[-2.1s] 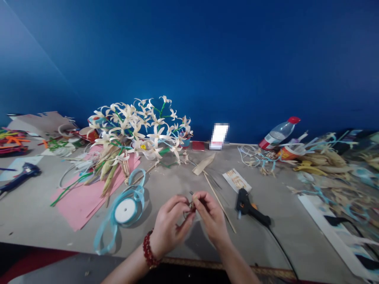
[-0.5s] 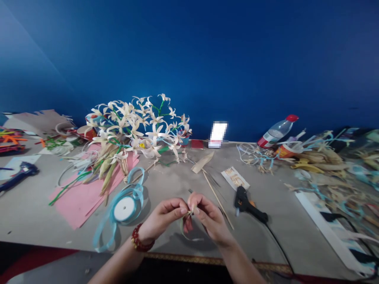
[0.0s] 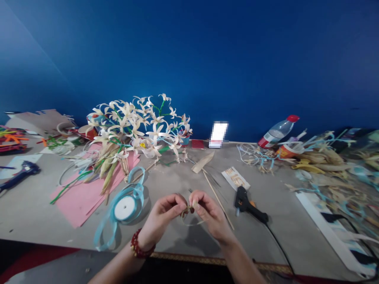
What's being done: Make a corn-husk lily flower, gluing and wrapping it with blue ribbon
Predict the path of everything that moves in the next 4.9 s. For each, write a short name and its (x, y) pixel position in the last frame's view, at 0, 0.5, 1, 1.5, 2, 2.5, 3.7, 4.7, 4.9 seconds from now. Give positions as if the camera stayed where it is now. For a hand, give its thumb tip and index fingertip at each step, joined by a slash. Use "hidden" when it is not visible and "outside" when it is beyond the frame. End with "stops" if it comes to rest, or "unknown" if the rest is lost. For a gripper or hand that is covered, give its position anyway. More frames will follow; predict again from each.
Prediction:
thin corn-husk strip twisted into a stem: (189, 209) (188, 207) (187, 205) (188, 203) (191, 201) (190, 203) (195, 201) (193, 203) (193, 204)
left hand: (186, 203)/(185, 211) (188, 209)/(186, 212) (186, 210)/(189, 214) (186, 208)/(191, 210) (186, 211)/(188, 213) (184, 205)/(184, 207) (187, 221)/(192, 217) (187, 208)/(186, 203) (189, 214)/(188, 202)
right hand: (195, 203)/(194, 207) (194, 204)/(192, 207) (193, 201)/(191, 203) (195, 200)/(193, 201) (200, 199)/(197, 199) (198, 200)/(196, 202) (200, 197)/(197, 197) (198, 201)/(196, 201) (196, 203)/(195, 203)

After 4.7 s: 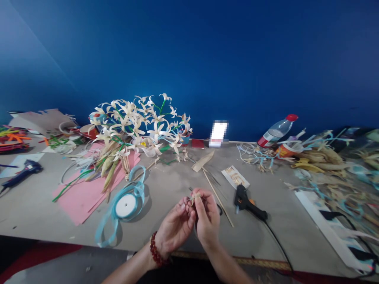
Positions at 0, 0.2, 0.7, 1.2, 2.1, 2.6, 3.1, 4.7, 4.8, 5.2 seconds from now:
thin corn-husk strip twisted into a stem: (193, 200) (193, 201) (191, 197) (189, 200) (189, 197) (187, 199) (191, 202) (187, 209) (188, 210) (191, 209)
black hot glue gun with orange trigger: (246, 203) (246, 203) (246, 203) (246, 203) (246, 203) (246, 203) (246, 203) (255, 187) (257, 185) (264, 179)
left hand: (187, 205)/(186, 200) (190, 210)/(188, 198) (187, 201)/(190, 201) (185, 202)/(187, 210) (188, 200)/(187, 205) (188, 202)/(186, 205) (190, 204)/(188, 209) (189, 209)/(186, 213) (189, 209)/(186, 214) (192, 209)/(189, 213)
right hand: (198, 197)/(196, 198) (196, 199)/(195, 200) (194, 197)/(193, 198) (192, 199)/(190, 202) (193, 198)/(191, 201) (194, 200)/(191, 197) (199, 204)/(195, 202) (260, 193)/(254, 186) (261, 190)/(254, 185) (261, 182)/(255, 188)

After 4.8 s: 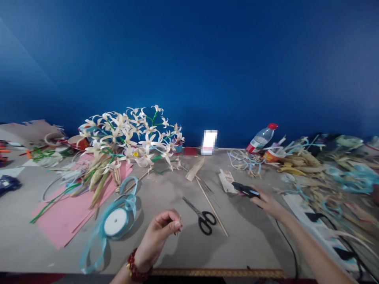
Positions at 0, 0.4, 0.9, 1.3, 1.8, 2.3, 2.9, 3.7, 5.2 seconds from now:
thin corn-husk strip twisted into a stem: (180, 222) (183, 221) (187, 211) (184, 212) (184, 213) stops
black hot glue gun with orange trigger: (246, 191) (252, 185) (222, 227) (212, 227) (211, 227) (211, 227) (211, 228) (210, 230) (214, 232)
left hand: (181, 221)/(179, 226) (185, 221)/(182, 226) (188, 214)/(186, 217) (185, 215)/(184, 218) (185, 217)/(183, 218) (185, 216)/(183, 219) stops
right hand: (251, 196)/(245, 191) (250, 188)/(246, 194) (212, 233)/(211, 224) (205, 230)/(208, 236) stops

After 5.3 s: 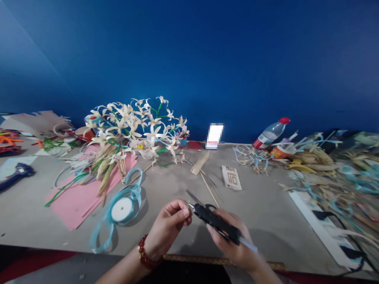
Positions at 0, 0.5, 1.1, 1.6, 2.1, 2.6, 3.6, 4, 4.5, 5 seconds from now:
thin corn-husk strip twisted into a stem: (188, 207) (188, 207) (186, 207) (184, 204) (178, 206) (178, 197) (184, 197) (185, 197) (180, 193) (180, 194)
black hot glue gun with orange trigger: (217, 223) (216, 225) (232, 215) (243, 196) (238, 196) stops
left hand: (189, 210)/(188, 212) (189, 211)/(187, 213) (188, 209)/(186, 213) (183, 203)/(182, 209) (179, 206)/(179, 213) (177, 200)/(176, 204) (184, 199)/(182, 201) (185, 200)/(183, 202) (181, 194)/(178, 198) (178, 196)/(180, 198)
right hand: (209, 224)/(213, 228) (210, 225)/(213, 230) (221, 217)/(218, 217) (244, 201)/(245, 194) (227, 204)/(226, 199) (182, 196)/(181, 199) (188, 199)/(186, 199) (187, 198)/(188, 201) (217, 182)/(219, 186) (216, 179)/(219, 180)

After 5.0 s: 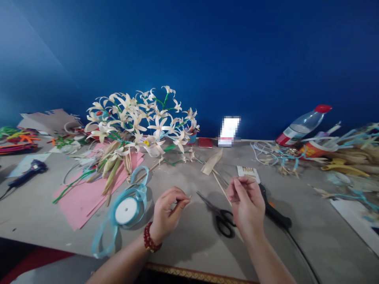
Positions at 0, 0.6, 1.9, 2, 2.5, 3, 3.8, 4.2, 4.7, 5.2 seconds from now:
thin corn-husk strip twisted into a stem: (189, 198) (191, 198) (164, 163) (170, 170) (180, 174) (188, 187) (202, 204) (192, 190) (174, 171) (175, 176)
left hand: (187, 200)/(190, 203) (192, 198)/(189, 202) (161, 166)/(161, 170) (169, 170)/(169, 173) (177, 175)/(177, 178) (190, 188)/(184, 194) (201, 207)/(196, 207) (193, 192)/(189, 196) (174, 173)/(175, 174) (170, 172)/(174, 172)
right hand: (235, 180)/(238, 182) (190, 210)/(190, 197) (279, 178)/(285, 176) (262, 178)/(267, 172) (239, 180)/(238, 179) (227, 185)/(225, 184) (214, 198)/(210, 190) (215, 193)/(212, 189) (219, 192)/(215, 189) (281, 197)/(282, 194)

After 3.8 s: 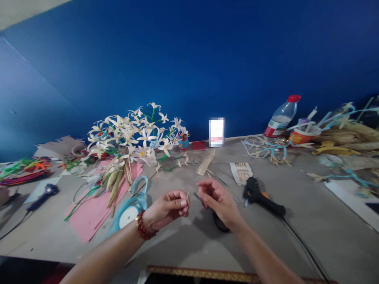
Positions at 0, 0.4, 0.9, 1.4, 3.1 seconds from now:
thin corn-husk strip twisted into a stem: (188, 199) (184, 189) (171, 176) (172, 180) (172, 180)
left hand: (187, 202)/(185, 203) (184, 191)/(182, 196) (171, 178)/(172, 179) (166, 177)/(171, 177) (174, 180)/(176, 181)
right hand: (199, 192)/(197, 186) (200, 188)/(199, 186) (203, 186)/(201, 185) (245, 181)/(246, 178) (314, 209)/(300, 204)

